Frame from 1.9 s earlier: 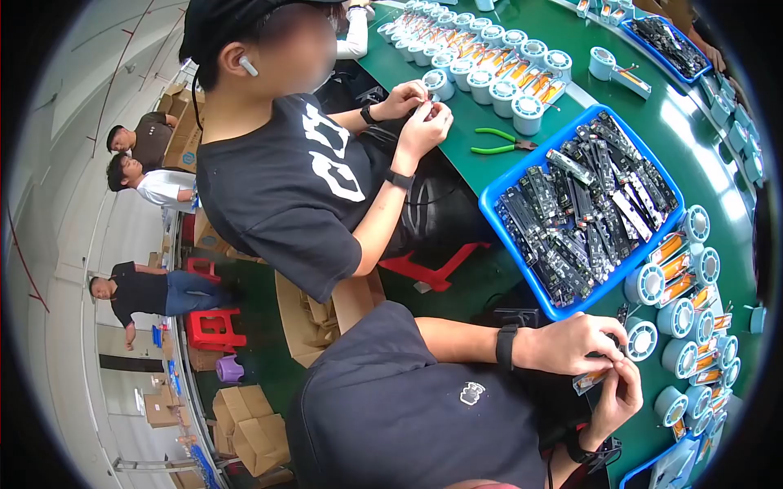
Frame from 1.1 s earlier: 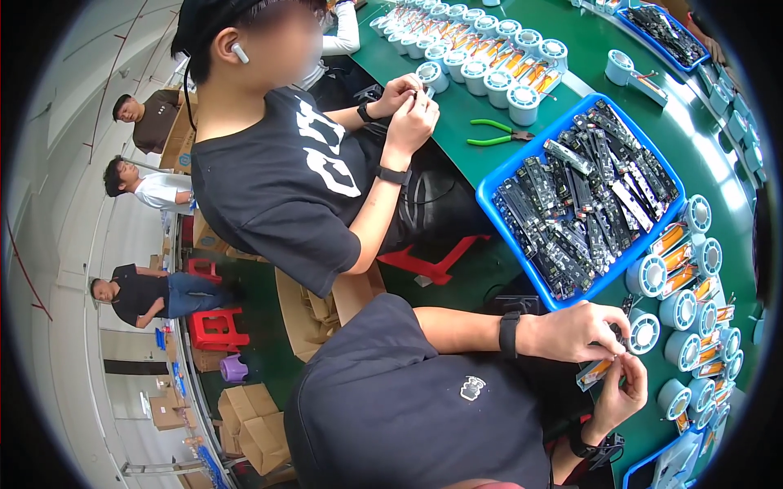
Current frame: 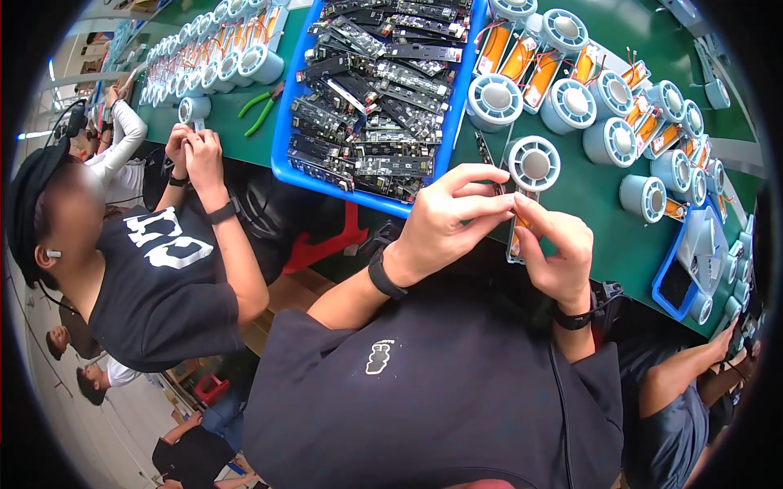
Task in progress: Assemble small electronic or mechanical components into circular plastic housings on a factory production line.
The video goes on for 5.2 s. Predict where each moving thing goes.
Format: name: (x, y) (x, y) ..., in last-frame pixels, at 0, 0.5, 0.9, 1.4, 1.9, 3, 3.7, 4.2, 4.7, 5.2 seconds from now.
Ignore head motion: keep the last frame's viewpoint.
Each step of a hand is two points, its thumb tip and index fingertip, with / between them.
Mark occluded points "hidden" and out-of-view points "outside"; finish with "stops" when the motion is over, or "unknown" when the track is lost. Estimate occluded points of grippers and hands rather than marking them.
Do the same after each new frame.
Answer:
light blue handheld fan housing: (533, 163) (533, 163) (533, 163) (537, 153) (537, 160) (517, 150) (530, 161) (527, 155) (529, 164) (527, 168)
black circuit board strip: (488, 159) (492, 162) (515, 216) (549, 242) (567, 226) (575, 213) stops
left hand: (504, 216)/(514, 200) (507, 213)/(517, 199) (515, 215)/(530, 177) (540, 208)/(559, 198) (542, 211)/(559, 203) (543, 200)/(552, 194) (536, 202)/(536, 195) (525, 205)/(525, 193) (527, 207)/(535, 199) (528, 201)/(532, 188)
right hand: (526, 230)/(514, 197) (528, 224)/(521, 188) (553, 232)/(553, 209) (552, 242)/(550, 233) (557, 228)/(564, 219) (565, 228)/(580, 205) (560, 211)/(558, 187) stops

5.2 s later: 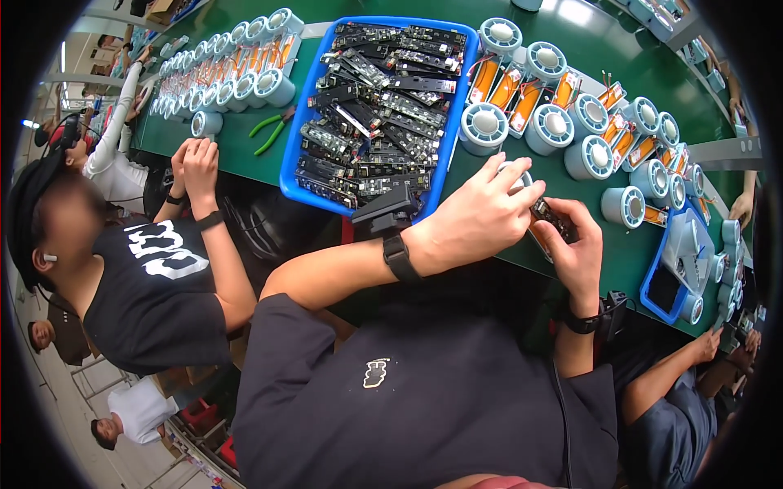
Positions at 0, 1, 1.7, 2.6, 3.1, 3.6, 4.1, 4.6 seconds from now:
light blue handheld fan housing: (514, 186) (526, 187) outside outside stops
black circuit board strip: (553, 221) (552, 230) outside (540, 1) stops
light blue handheld fan housing: (499, 37) (499, 37) (499, 37) (551, 170) (532, 190) stops
black circuit board strip: hidden hidden hidden hidden hidden hidden (482, 205) (501, 241)
left hand: (516, 217)/(519, 205) (528, 216)/(533, 204) outside (544, 204)/(573, 150) (432, 128)/(429, 100) (417, 87)/(443, 77) (452, 213)/(479, 183) (509, 249)/(524, 215)
right hand: (542, 223)/(547, 202) (558, 233)/(550, 204) (564, 224)/(539, 217) (558, 225)/(548, 219) (562, 226)/(552, 219) (565, 222)/(555, 213) (508, 241)/(498, 223) (542, 219)/(544, 211)

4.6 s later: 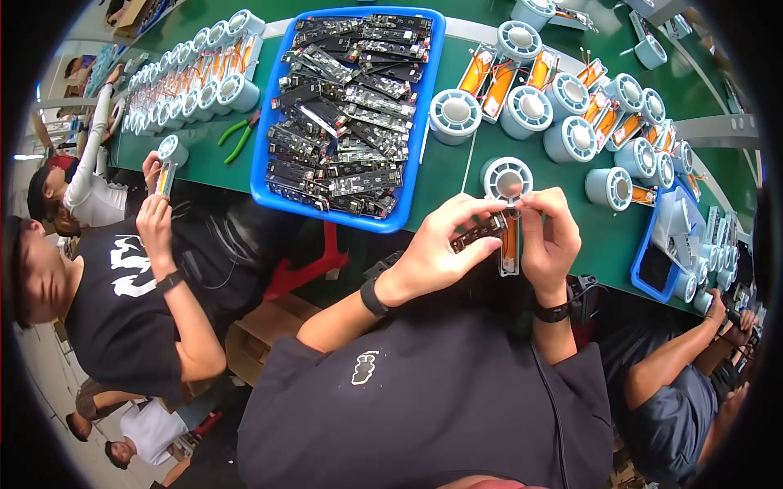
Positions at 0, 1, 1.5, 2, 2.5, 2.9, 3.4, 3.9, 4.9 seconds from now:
black circuit board strip: (480, 231) (487, 224) (485, 235) (467, 216) (480, 216) (474, 216) (491, 230) (484, 218) (470, 194)
left hand: (489, 238)/(503, 202) (490, 240)/(499, 203) (488, 248)/(498, 225) (477, 229)/(479, 204) (488, 234)/(490, 207) (484, 232)/(490, 206) (491, 239)/(496, 219) (492, 234)/(498, 224) (481, 240)/(488, 216)
right hand: (521, 206)/(523, 198) (503, 215)/(502, 207) (498, 227)/(513, 222) (509, 250)/(498, 239) (514, 217)/(509, 209) (503, 217)/(498, 210) (508, 221)/(501, 215) (496, 234)/(497, 219) (506, 224)/(497, 220)

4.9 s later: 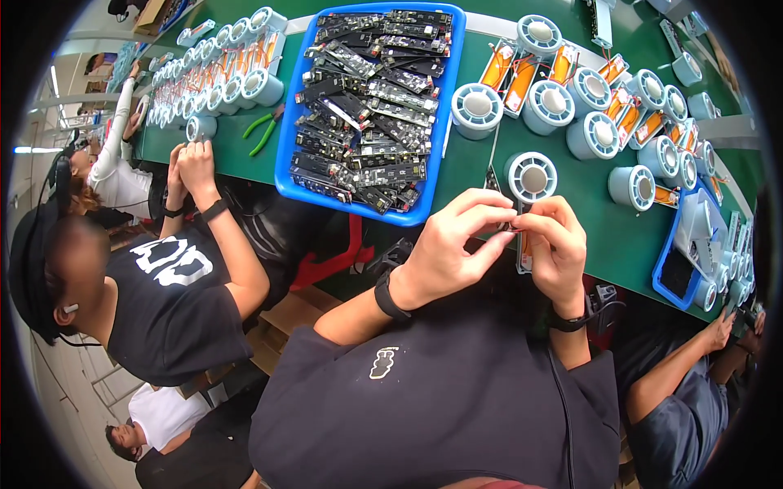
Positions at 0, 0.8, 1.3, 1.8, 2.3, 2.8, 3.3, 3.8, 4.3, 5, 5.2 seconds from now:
light blue handheld fan housing: (530, 177) (530, 177) (530, 177) (530, 177) (530, 177) (530, 177) (550, 177) (551, 162) (538, 168) (534, 167) (533, 163)
black circuit board strip: (494, 191) (502, 178) (502, 179) (493, 170) (508, 164) (497, 174) (572, 235) (585, 197) (566, 215) (574, 216) (573, 214)
left hand: (504, 238)/(512, 214) (513, 238)/(520, 223) (516, 240)/(527, 226) (511, 230)/(516, 216) (522, 218)/(520, 218) (534, 229)/(529, 215) (562, 226)/(560, 212) (568, 201)/(562, 195) (545, 213)/(550, 207) (550, 214)/(552, 204) (557, 213)/(558, 201)
right hand: (529, 223)/(521, 218) (527, 229)/(538, 217) (531, 230)/(538, 228) (530, 230)/(518, 216) (545, 230)/(528, 206) (566, 225)/(560, 219) (560, 242)/(562, 240) (583, 209)/(584, 188) (567, 221)/(564, 197) (577, 223)/(573, 201) (575, 221)/(570, 199)

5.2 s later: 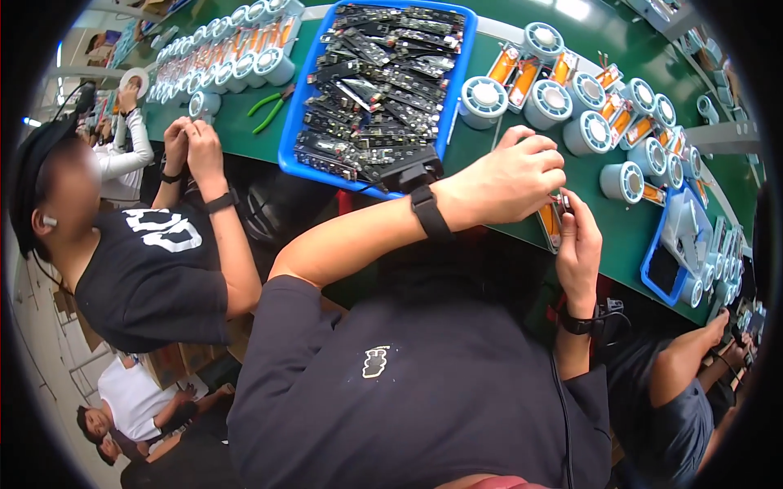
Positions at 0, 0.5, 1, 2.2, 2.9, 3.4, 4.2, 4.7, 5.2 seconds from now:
light blue handheld fan housing: (529, 152) (531, 152) (529, 156) (534, 158) (530, 160) (524, 153) outside stops
black circuit board strip: (564, 204) (569, 201) (568, 210) (574, 191) (557, 197) (556, 194) outside stops
light blue handheld fan housing: hidden hidden hidden hidden hidden hidden outside (540, 174) (546, 181)
left hand: (550, 201)/(551, 190) (538, 205)/(542, 197) (539, 202)/(545, 200) (525, 201)/(530, 187) (529, 199)/(527, 192) (526, 194)/(524, 190) outside (532, 217)/(530, 215) (318, 75)/(313, 62)
right hand: (566, 210)/(561, 190) (565, 212)/(561, 193) (567, 221)/(573, 214) (559, 210)/(557, 180) (547, 213)/(555, 187) (561, 211)/(551, 193) (606, 212)/(568, 199) (606, 213)/(575, 203) (540, 201)/(567, 159)

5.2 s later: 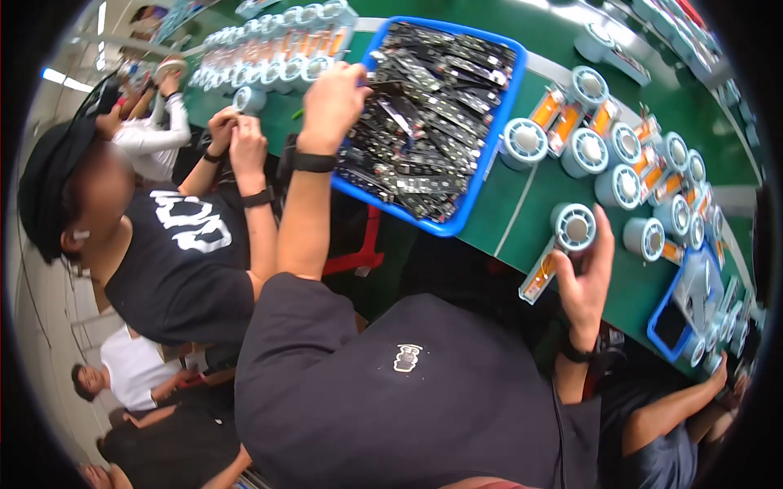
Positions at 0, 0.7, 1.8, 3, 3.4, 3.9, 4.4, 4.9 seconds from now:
light blue handheld fan housing: (573, 227) (577, 211) stops
black circuit board strip: (379, 88) hidden (538, 255) (530, 260) (536, 241) (543, 248) (545, 253) (548, 260)
left hand: (365, 89)/(361, 75) (445, 225)/(472, 219) (538, 265)/(550, 243) (532, 269)/(539, 262) (530, 254)/(540, 229) (531, 255)/(553, 233) (533, 261)/(557, 239) (538, 265)/(561, 244)
right hand: (564, 246)/(595, 209) (550, 267)/(550, 240) (550, 253)/(557, 246) (540, 261)/(556, 256) (550, 265)/(555, 250) (558, 252)/(557, 237) (557, 257)/(559, 246) (559, 258)/(557, 249)

